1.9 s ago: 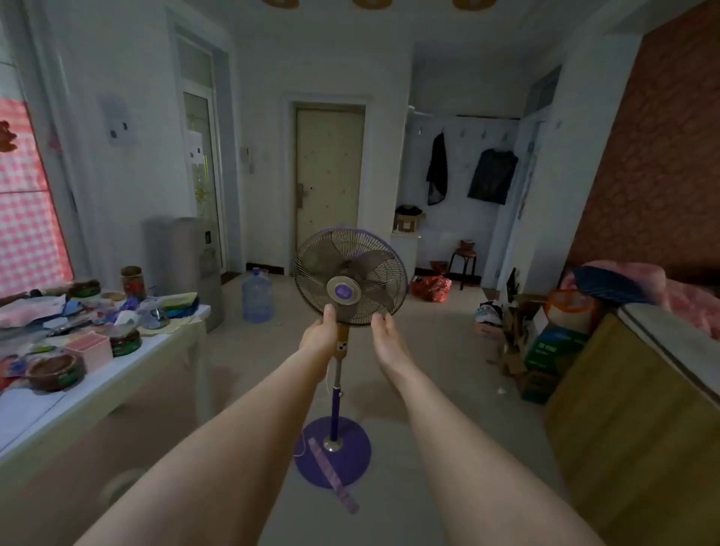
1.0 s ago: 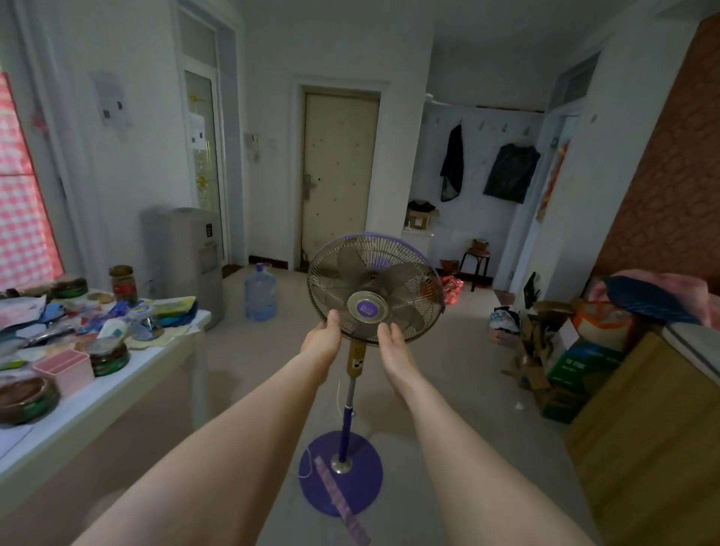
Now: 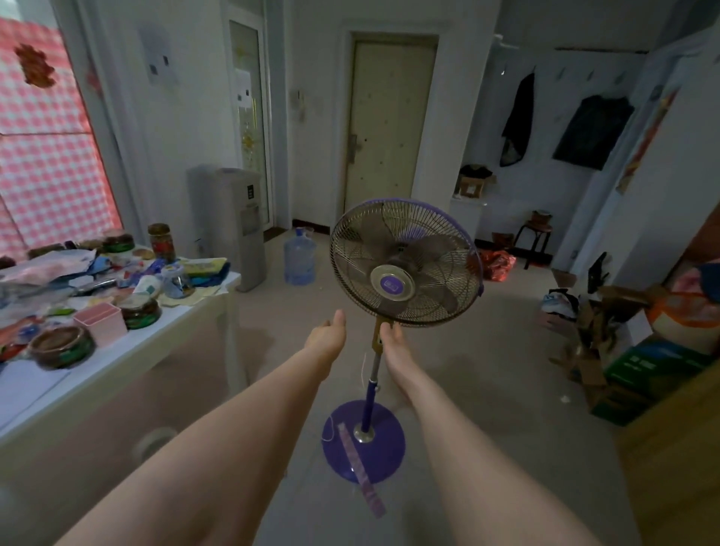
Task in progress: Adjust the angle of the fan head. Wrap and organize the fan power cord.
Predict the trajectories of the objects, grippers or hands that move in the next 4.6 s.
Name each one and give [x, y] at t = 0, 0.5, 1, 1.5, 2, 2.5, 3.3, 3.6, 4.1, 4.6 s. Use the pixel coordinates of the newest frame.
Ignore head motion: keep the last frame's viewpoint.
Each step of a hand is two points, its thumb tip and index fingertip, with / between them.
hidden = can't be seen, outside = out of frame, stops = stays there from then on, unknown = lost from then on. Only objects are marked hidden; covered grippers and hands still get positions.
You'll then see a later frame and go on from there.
white power cord: [333, 428] [333, 428] [333, 428] [333, 428] [333, 428] [333, 428] [333, 428] [319, 429] [322, 444] [312, 447]
left hand: [339, 311]/[324, 329] [328, 294]/[317, 308] [337, 302]/[327, 317] [328, 335]/[321, 343] [322, 399]/[319, 397] [315, 429]/[311, 422] [313, 428]/[310, 415] [318, 432]/[315, 420] [325, 445]/[329, 442] [302, 430]/[300, 418]
right hand: [383, 322]/[394, 319] [366, 310]/[379, 309] [370, 315]/[378, 315] [360, 346]/[368, 343] [347, 399]/[355, 391] [338, 424]/[345, 415] [322, 421]/[334, 409] [321, 425]/[316, 424] [325, 431]/[317, 428] [319, 447]/[317, 451]

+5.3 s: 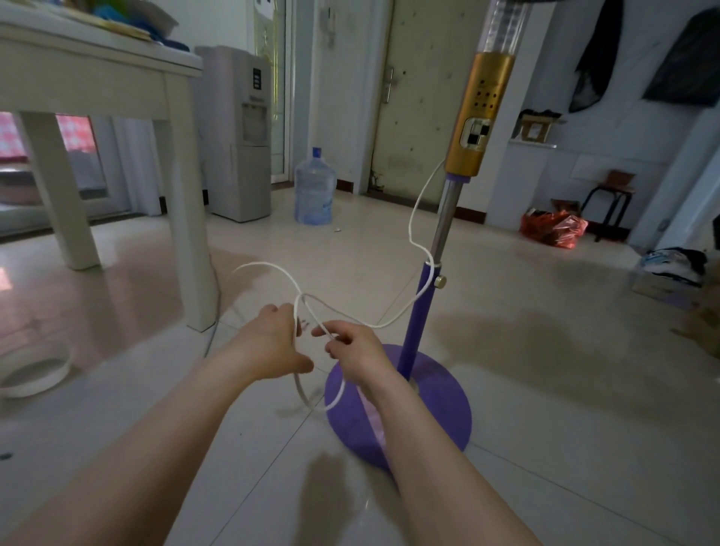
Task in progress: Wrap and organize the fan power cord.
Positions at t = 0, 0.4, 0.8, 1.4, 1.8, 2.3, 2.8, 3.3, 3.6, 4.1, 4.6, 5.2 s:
white power cord: [313, 321] [299, 317] [295, 336] [279, 310] [298, 304] [315, 322] [324, 323] [300, 281] [320, 277] [324, 301] [339, 298] [361, 260]
left hand: [313, 360]/[299, 332] [290, 327]/[253, 295] [282, 323]/[282, 332] [248, 274]/[270, 284] [303, 271]/[300, 299] [249, 363]/[274, 328] [313, 312]/[308, 322] [278, 270]/[287, 276] [324, 289]/[329, 290] [321, 312]/[314, 302] [333, 230]/[352, 277] [344, 236]/[356, 239]
right hand: [336, 347]/[312, 336] [340, 329]/[314, 324] [342, 323]/[324, 312] [291, 319]/[289, 349] [291, 341]/[285, 340] [350, 338]/[333, 315] [349, 298]/[330, 289] [294, 296]/[279, 363] [325, 304]/[307, 304] [342, 315]/[334, 315] [363, 271]/[353, 278] [387, 228]/[386, 217]

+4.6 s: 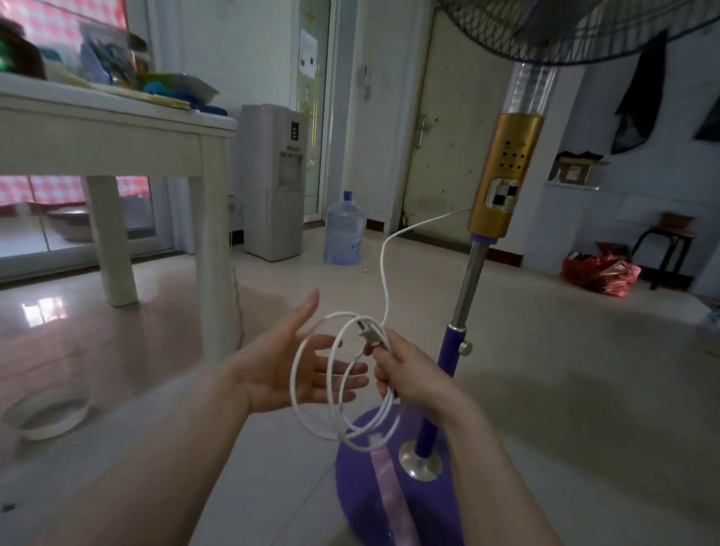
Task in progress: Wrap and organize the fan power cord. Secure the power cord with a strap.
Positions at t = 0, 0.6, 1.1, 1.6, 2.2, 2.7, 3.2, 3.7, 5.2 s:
white power cord: [347, 371] [375, 326] [360, 317] [362, 331] [384, 329] [386, 358] [393, 371] [389, 388] [385, 340]
pink satin strap: [395, 507] [395, 507] [395, 507] [395, 507] [395, 507] [395, 507] [390, 492] [396, 437] [389, 381]
left hand: [335, 306]/[360, 352] [355, 302]/[367, 306] [365, 329]/[363, 314] [387, 296]/[368, 283] [380, 313]/[393, 309] [389, 337]/[399, 334] [396, 351]/[403, 341] [390, 370]/[397, 357] [369, 343]/[368, 325]
right hand: [372, 345]/[361, 352] [402, 294]/[402, 282] [363, 292]/[354, 299] [347, 344]/[349, 326] [349, 364]/[369, 339] [418, 446]/[413, 430] [398, 514]/[407, 505] [378, 410]/[374, 406] [372, 369]/[373, 381]

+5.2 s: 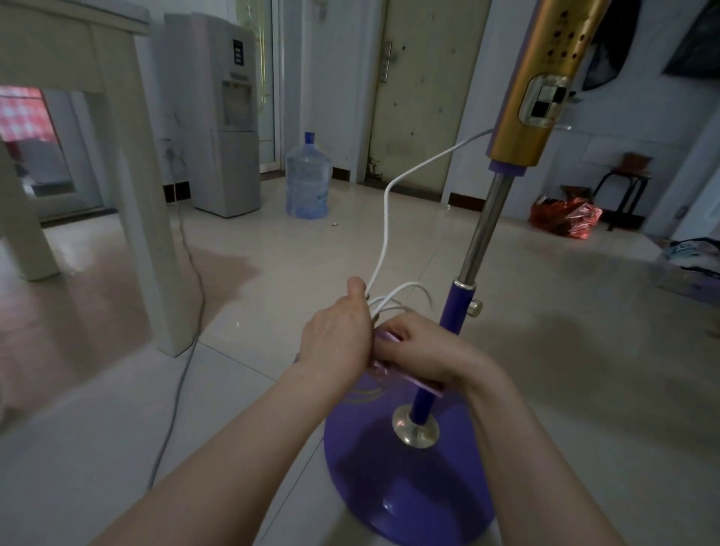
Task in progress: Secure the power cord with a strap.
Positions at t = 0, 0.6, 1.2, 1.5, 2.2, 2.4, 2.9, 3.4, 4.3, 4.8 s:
white power cord: [386, 310] [369, 322] [361, 338] [388, 294] [352, 329] [352, 336] [329, 297] [355, 286] [460, 251] [363, 272]
pink satin strap: [399, 366] [367, 343] [370, 348] [387, 357] [368, 356] [370, 353] [351, 323] [365, 318] [377, 335] [352, 321]
left hand: [364, 316]/[361, 292] [388, 323]/[392, 314] [372, 309]/[375, 279] [376, 339]/[388, 297] [381, 339]/[384, 309] [373, 353]/[388, 328] [342, 329]/[347, 317] [353, 338]/[345, 312] [385, 346]/[388, 271] [364, 345]/[353, 292]
right hand: [374, 351]/[377, 368] [365, 280]/[371, 328] [370, 299]/[368, 326] [365, 298]/[361, 324] [352, 295]/[345, 314] [353, 296]/[348, 318] [387, 300]/[395, 325] [370, 279]/[370, 302] [389, 281]/[378, 306] [367, 293]/[363, 280]

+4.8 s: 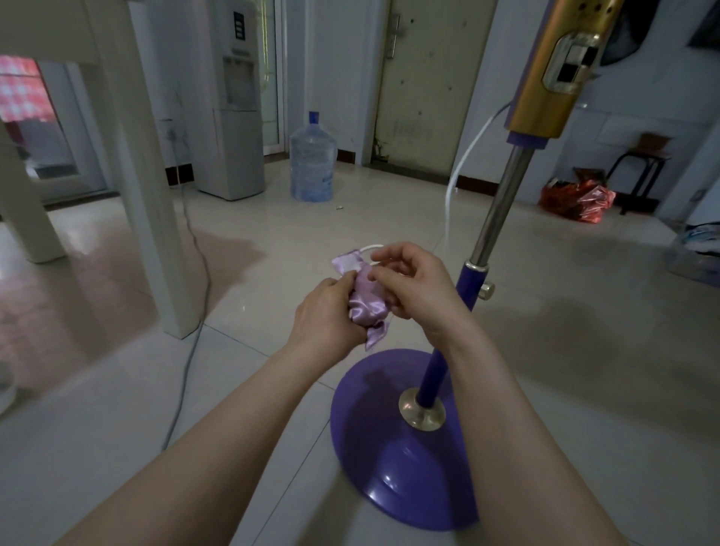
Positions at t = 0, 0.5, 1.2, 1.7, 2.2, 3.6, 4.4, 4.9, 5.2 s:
white power cord: [371, 252] [373, 257] [359, 277] [374, 281] [392, 265] [389, 279] [401, 279] [416, 278] [417, 279]
pink satin strap: [364, 297] [357, 285] [377, 259] [378, 278] [387, 278] [394, 290] [387, 298] [395, 297] [384, 303]
left hand: [372, 327]/[360, 273] [356, 327]/[344, 261] [372, 273]/[374, 272] [392, 289]/[391, 292] [380, 276]/[375, 278] [375, 280]/[388, 280] [387, 296]/[394, 296] [372, 286]/[391, 310] [350, 283]/[361, 288]
right hand: [376, 273]/[371, 260] [367, 314]/[368, 313] [416, 252]/[410, 252] [402, 293]/[385, 291] [416, 285]/[409, 282] [411, 261]/[408, 260] [376, 276]/[394, 286] [392, 278]/[409, 294] [394, 279]/[408, 287]

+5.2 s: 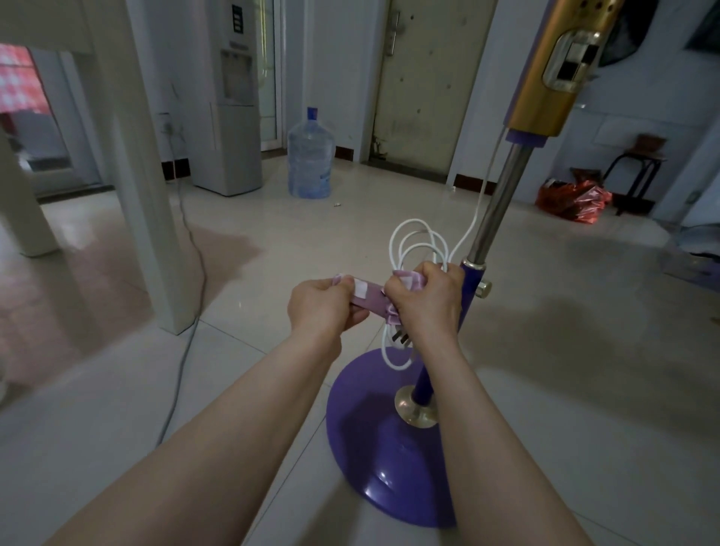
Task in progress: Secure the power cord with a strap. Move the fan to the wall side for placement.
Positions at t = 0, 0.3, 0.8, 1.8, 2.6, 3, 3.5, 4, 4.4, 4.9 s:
purple pedestal fan: [506, 186] [506, 186] [506, 186] [506, 186] [506, 186] [513, 171] [514, 173] [572, 121] outside hidden
white power cord: [414, 276] [400, 277] [394, 285] [411, 300] [454, 203] [454, 203] [456, 207] [492, 172] outside hidden
pink satin strap: [380, 299] [384, 295] [393, 300] [420, 326] [445, 302] hidden hidden hidden hidden hidden
left hand: [347, 279]/[358, 284] [369, 263]/[374, 278] [386, 283]/[372, 277] [412, 316]/[397, 299] [483, 265]/[457, 222] [524, 196]/[506, 175] [508, 204]/[507, 195] [570, 160]/[552, 155] outside unknown
right hand: [391, 276]/[405, 284] [379, 280]/[394, 292] [406, 268]/[395, 279] [431, 303]/[438, 275] [516, 170]/[549, 137] [518, 41]/outside [524, 45]/[594, 14] outside outside unknown

